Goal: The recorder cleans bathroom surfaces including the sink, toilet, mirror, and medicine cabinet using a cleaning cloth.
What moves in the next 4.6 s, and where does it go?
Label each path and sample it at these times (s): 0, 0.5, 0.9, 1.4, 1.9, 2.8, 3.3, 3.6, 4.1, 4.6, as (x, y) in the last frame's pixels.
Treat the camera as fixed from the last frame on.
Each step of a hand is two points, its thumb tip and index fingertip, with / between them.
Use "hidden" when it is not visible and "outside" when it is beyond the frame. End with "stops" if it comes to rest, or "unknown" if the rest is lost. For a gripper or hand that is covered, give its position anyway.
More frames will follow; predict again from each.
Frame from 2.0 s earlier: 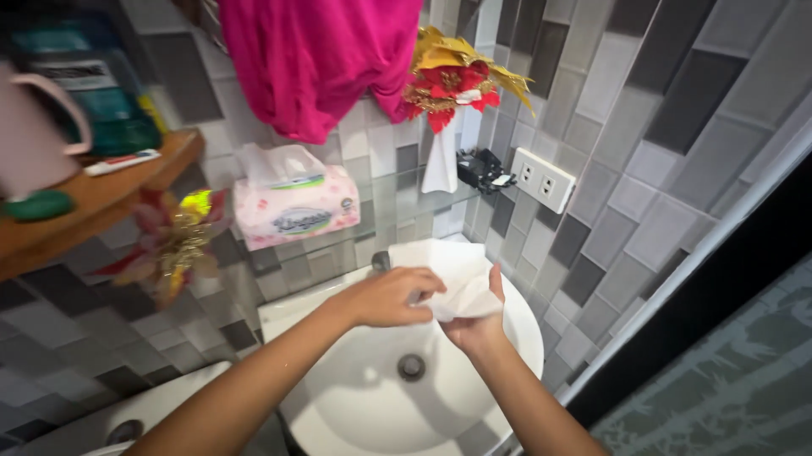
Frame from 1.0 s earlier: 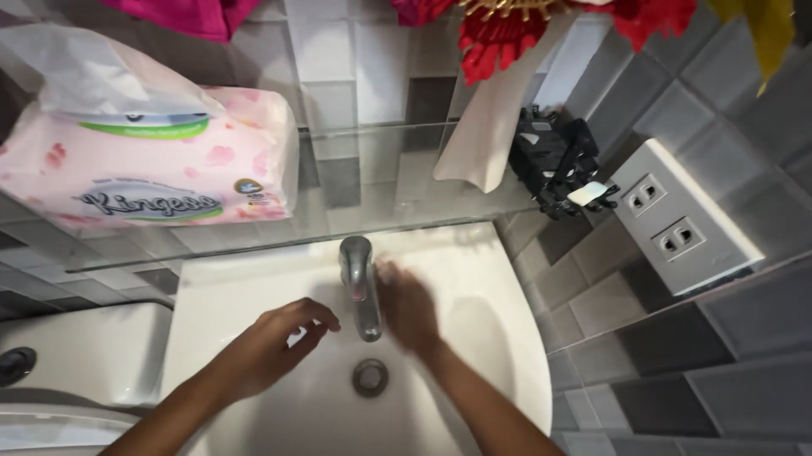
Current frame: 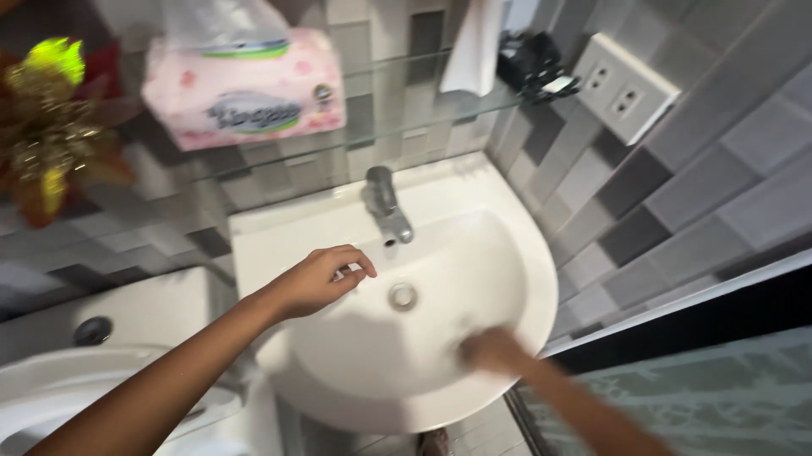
white paper tissue: (472, 339) (390, 285) (399, 295) (279, 220) (246, 286) (320, 360) (196, 342) (120, 428) outside outside
white toilet lid: (89, 364) (89, 364) (89, 364) (89, 364) (89, 364) (82, 360) (150, 454) outside outside outside
white toilet seat: (89, 405) (89, 405) (89, 405) (89, 405) (89, 405) (59, 433) outside outside outside hidden
left hand: (359, 275)/(370, 276) (268, 318)/(280, 315) (285, 293)/(296, 288) (212, 310)/(227, 300) (205, 319)/(217, 311) (177, 319)/(179, 305) outside/(119, 428) outside outside outside
right hand: (468, 363)/(464, 355) (369, 299)/(387, 277) (368, 342)/(358, 323) (276, 244)/(276, 240) (243, 326)/(239, 310) (328, 377)/(309, 348) (204, 360)/(179, 346) (133, 426)/(97, 430) outside outside

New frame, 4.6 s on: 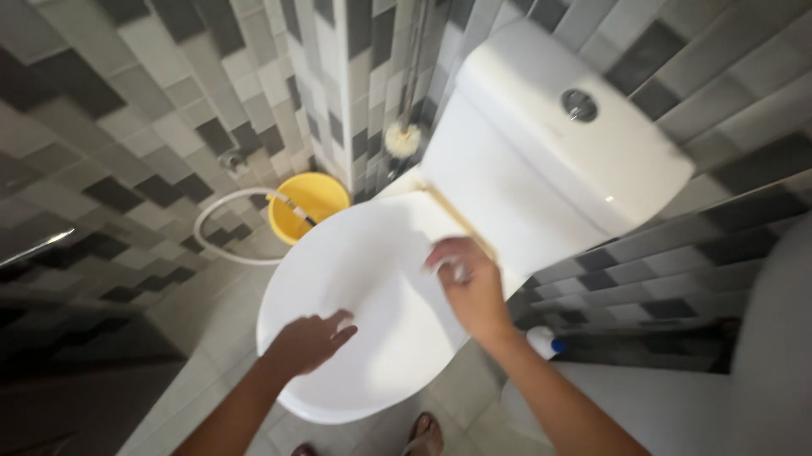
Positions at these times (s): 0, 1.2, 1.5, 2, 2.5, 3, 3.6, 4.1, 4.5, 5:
white paper tissue: (452, 266) (592, 127) (523, 102) (485, 78) (498, 193) outside hidden hidden hidden hidden
left hand: (347, 330)/(344, 320) (437, 197)/(443, 182) (422, 186)/(426, 172) (395, 192)/(402, 173) (371, 218)/(382, 196) outside unknown
right hand: (446, 269)/(433, 263) (576, 128)/(586, 113) (513, 137)/(492, 115) (473, 132)/(471, 125) (482, 212)/(508, 202) unknown

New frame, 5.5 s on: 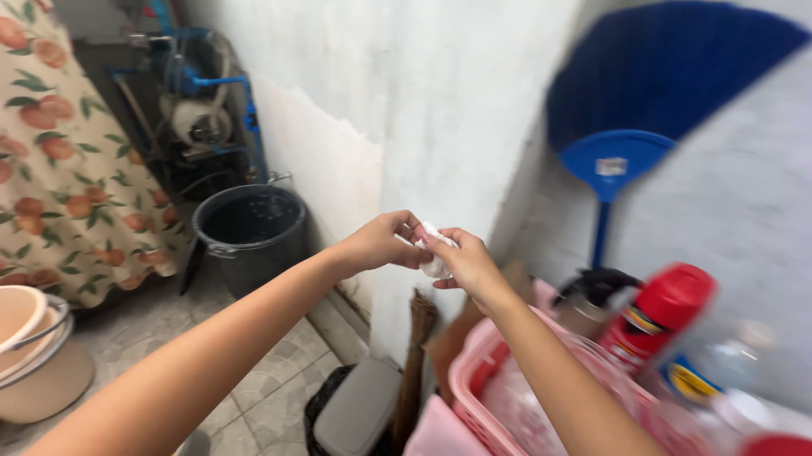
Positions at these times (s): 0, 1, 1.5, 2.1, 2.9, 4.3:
white paper tissue: (434, 251) (355, 287) (354, 309) (386, 344) (354, 385) hidden
left hand: (425, 254)/(419, 242) (293, 250)/(300, 250) (293, 268)/(301, 267) (313, 277)/(322, 271) (315, 286)/(323, 280) (469, 319)/(481, 313)
right hand: (429, 237)/(429, 240) (340, 290)/(356, 278) (341, 309)/(352, 301) (390, 336)/(386, 326) (345, 374)/(351, 381) (571, 353)/(580, 344)

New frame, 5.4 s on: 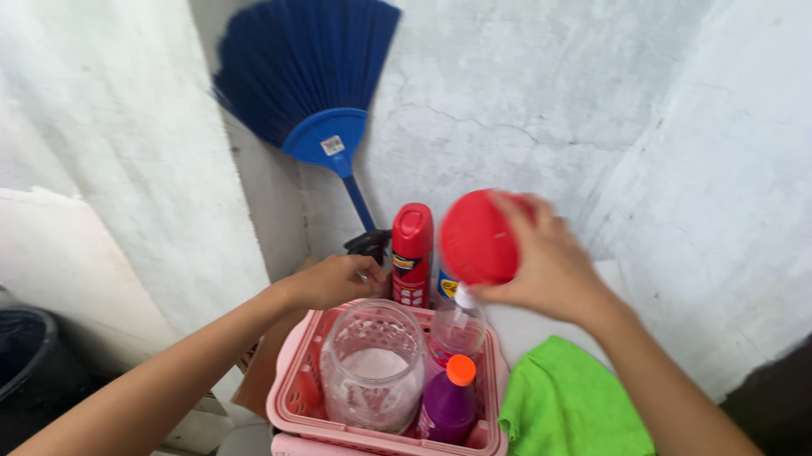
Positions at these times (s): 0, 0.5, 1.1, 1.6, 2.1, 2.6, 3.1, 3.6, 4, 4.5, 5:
clear plastic jar: (372, 367) (372, 367) (359, 374) (353, 381) (349, 374) (348, 378) (347, 378) (350, 376) (353, 381) (355, 383) (357, 386)
red jar lid: (486, 237) (374, 330) (389, 334) (402, 341) (391, 341) (391, 345) (387, 343) (382, 342) (385, 344) stops
left hand: (374, 289)/(379, 281) (336, 315)/(363, 271) (367, 381)/(417, 302) (397, 399)/(435, 313) (381, 390)/(441, 338) (357, 382)/(440, 322) (379, 407)/(437, 326) (368, 404)/(448, 328) (347, 379)/(440, 347) (352, 381)/(442, 356) (339, 353)/(442, 345)
right hand: (477, 294)/(505, 190) (362, 375)/(380, 287) (355, 384)/(438, 298) (369, 392)/(456, 310) (363, 388)/(450, 299) (370, 405)/(453, 300) (369, 405)/(453, 299) (373, 405)/(454, 304) (376, 406)/(459, 307) (377, 405)/(468, 316) (380, 400)/(469, 322)

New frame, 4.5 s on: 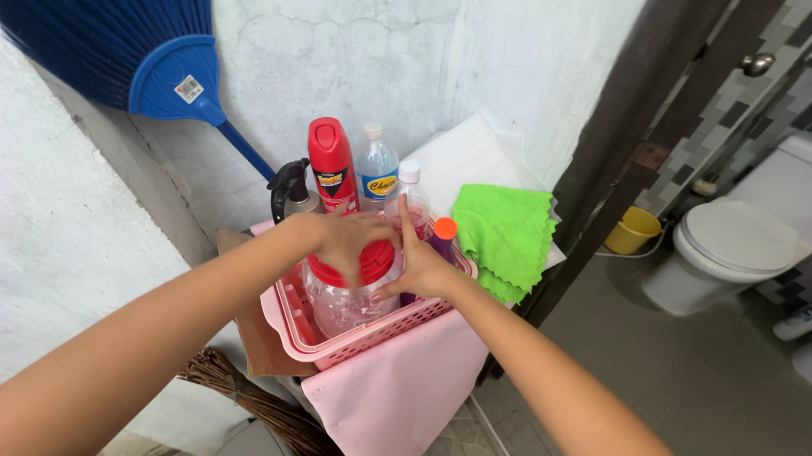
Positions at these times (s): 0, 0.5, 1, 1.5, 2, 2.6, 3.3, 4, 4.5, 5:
green cleaning cloth: (502, 236) (502, 236) (502, 236) (502, 236) (502, 236) (493, 257) (794, 252) outside outside outside
left hand: (345, 297)/(400, 240) (315, 288)/(396, 231) (349, 286)/(383, 222) (372, 276)/(394, 220) (493, 238)/(497, 216) (493, 222)/(476, 203) outside outside outside outside
right hand: (376, 300)/(409, 194) (375, 296)/(412, 198) (376, 298)/(415, 200) (391, 296)/(404, 221) (480, 280)/(493, 234) (591, 243)/(581, 232) outside outside outside outside

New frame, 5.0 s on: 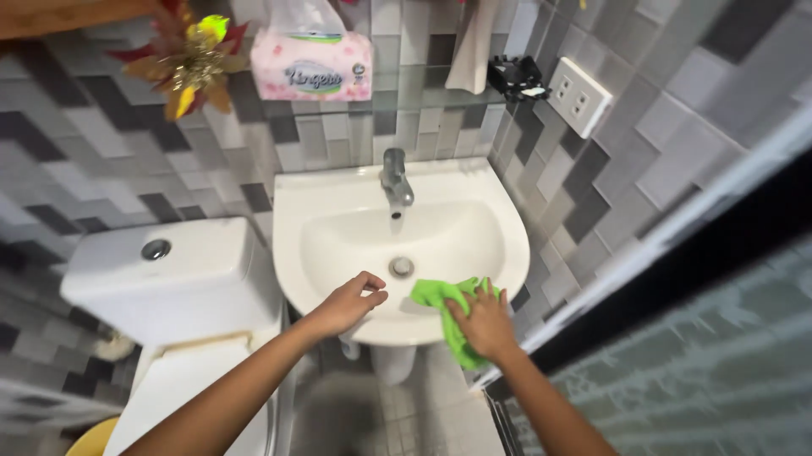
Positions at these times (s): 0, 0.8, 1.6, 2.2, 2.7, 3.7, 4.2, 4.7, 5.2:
green cleaning cloth: (457, 314) (443, 204) (358, 196) (294, 311) (490, 302) (419, 115) (411, 113) (439, 117) outside
pink tissue pack: (313, 66) (313, 66) (313, 66) (313, 66) (313, 66) (318, 61) (302, 38) (320, 70) (304, 62)
left hand: (385, 295)/(381, 287) (343, 225)/(342, 219) (295, 206)/(292, 198) (264, 222)/(267, 216) (330, 208)/(338, 201) (288, 71)/(280, 62) (271, 44)/(262, 42) (295, 86)/(288, 82) (349, 101)/(356, 69)
right hand: (447, 305)/(458, 286) (419, 189)/(428, 183) (355, 204)/(351, 174) (302, 321)/(291, 314) (470, 323)/(456, 303) (387, 105)/(411, 91) (397, 90)/(412, 89) (438, 123)/(439, 99) (682, 51)/(687, 18)

